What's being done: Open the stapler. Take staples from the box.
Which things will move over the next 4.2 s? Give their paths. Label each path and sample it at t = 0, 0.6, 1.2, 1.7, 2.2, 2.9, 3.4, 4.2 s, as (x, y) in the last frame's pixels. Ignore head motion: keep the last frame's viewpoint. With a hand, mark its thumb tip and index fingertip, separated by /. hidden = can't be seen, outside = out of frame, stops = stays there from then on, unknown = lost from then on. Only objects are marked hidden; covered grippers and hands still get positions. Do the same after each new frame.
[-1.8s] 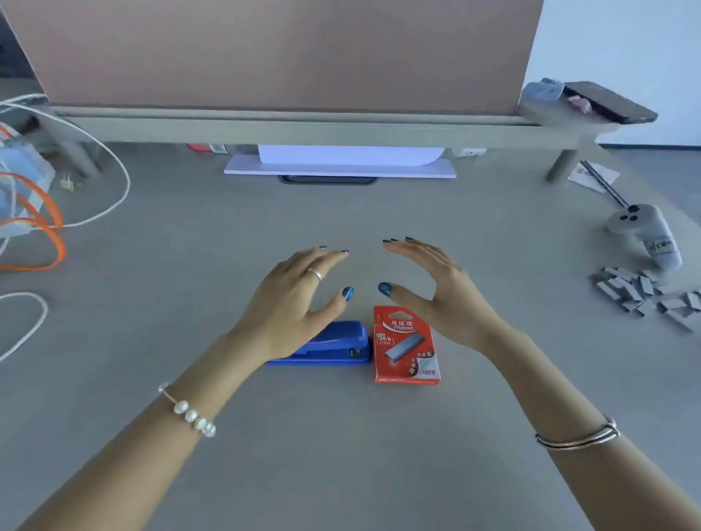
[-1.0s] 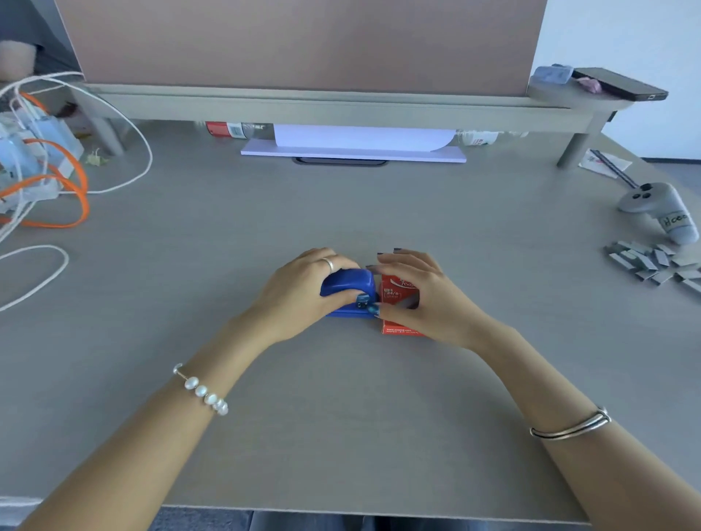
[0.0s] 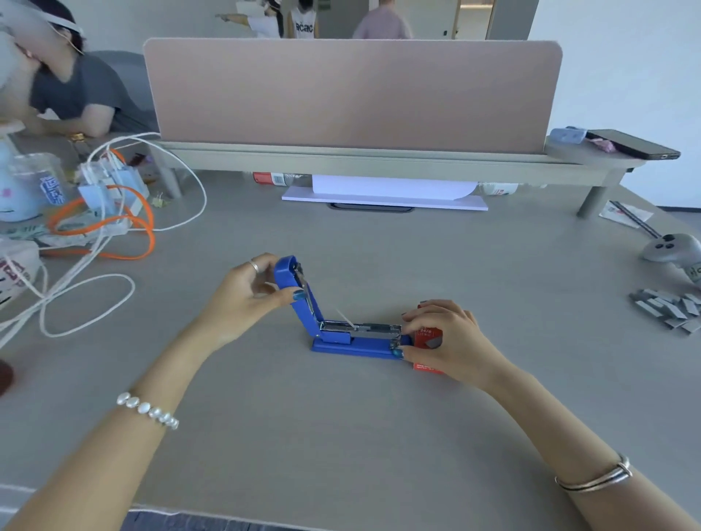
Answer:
blue stapler: (340, 334) (333, 337) (319, 336) stops
red staple box: (428, 345) (428, 345) (452, 327) (466, 312) (456, 319) stops
left hand: (303, 292)/(299, 279) (283, 344)/(283, 309) (423, 299)/(430, 272) (451, 313)/(451, 307) (444, 301)/(434, 295) (427, 314)/(438, 319) (430, 327)/(422, 346) (432, 336)/(433, 332)
right hand: (400, 350)/(398, 335) (399, 350)/(398, 334) (465, 339)/(443, 312) (462, 326)/(450, 305) (451, 341)/(436, 318) (462, 333)/(447, 309) (454, 337)/(444, 320) (468, 338)/(447, 314)

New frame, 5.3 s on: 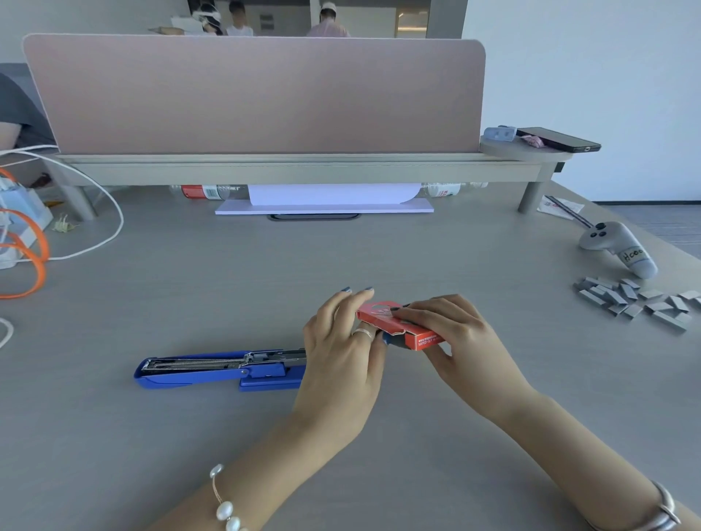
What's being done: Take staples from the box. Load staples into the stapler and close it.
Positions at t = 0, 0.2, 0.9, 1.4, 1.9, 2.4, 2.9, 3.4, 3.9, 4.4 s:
red staple box: (401, 324) (403, 316) (412, 315) (419, 315) (406, 328) (408, 331) (412, 317) (414, 332) (408, 336) (408, 336)
strip of silver staples: hidden hidden hidden (388, 371) (388, 371) (388, 371) (388, 371) (388, 365) (391, 333) (383, 310)
left hand: (375, 333)/(374, 351) (379, 332)/(384, 327) (371, 329)/(381, 323) (385, 328)/(382, 316) (383, 312)/(398, 302) (396, 329)/(407, 315) (389, 332)/(402, 298) (399, 372)/(403, 343) (399, 349)/(397, 284) (383, 340)/(377, 276)
right hand: (416, 337)/(396, 311) (424, 329)/(403, 297) (433, 321)/(407, 304) (421, 329)/(406, 302) (400, 351)/(389, 325) (404, 351)/(390, 331) (408, 339)/(395, 312) (406, 366)/(399, 320) (410, 312)/(391, 312) (386, 330)/(376, 309)

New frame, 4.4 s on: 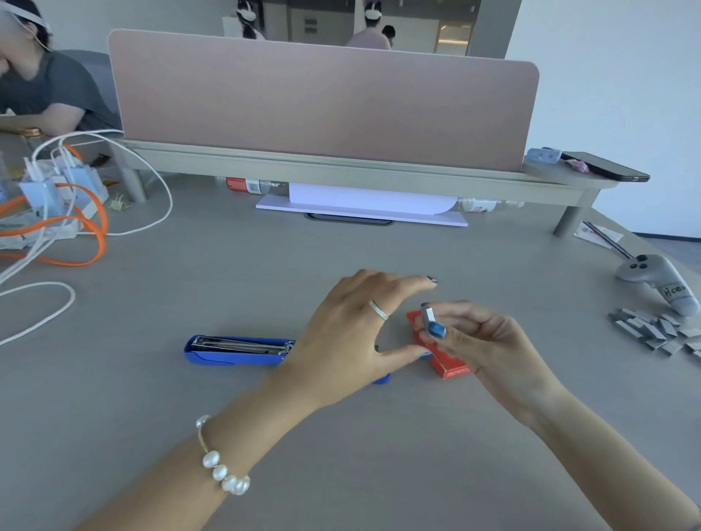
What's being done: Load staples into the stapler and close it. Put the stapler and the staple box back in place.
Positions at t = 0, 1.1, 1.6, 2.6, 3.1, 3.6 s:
blue stapler: (274, 353) (302, 357) (340, 354) (342, 357) (346, 351) (361, 254)
red staple box: (444, 350) (444, 350) (444, 350) (447, 339) (445, 366) (433, 243)
left hand: (425, 344)/(427, 283) (238, 358)/(245, 292) (360, 354)/(366, 323) (337, 372)/(354, 326) (343, 364)/(356, 331) (356, 257)/(367, 233)
right hand: (432, 334)/(419, 314) (379, 362)/(363, 356) (384, 366)/(379, 322) (465, 380)/(448, 328) (440, 406)/(443, 347) (420, 268)/(435, 239)

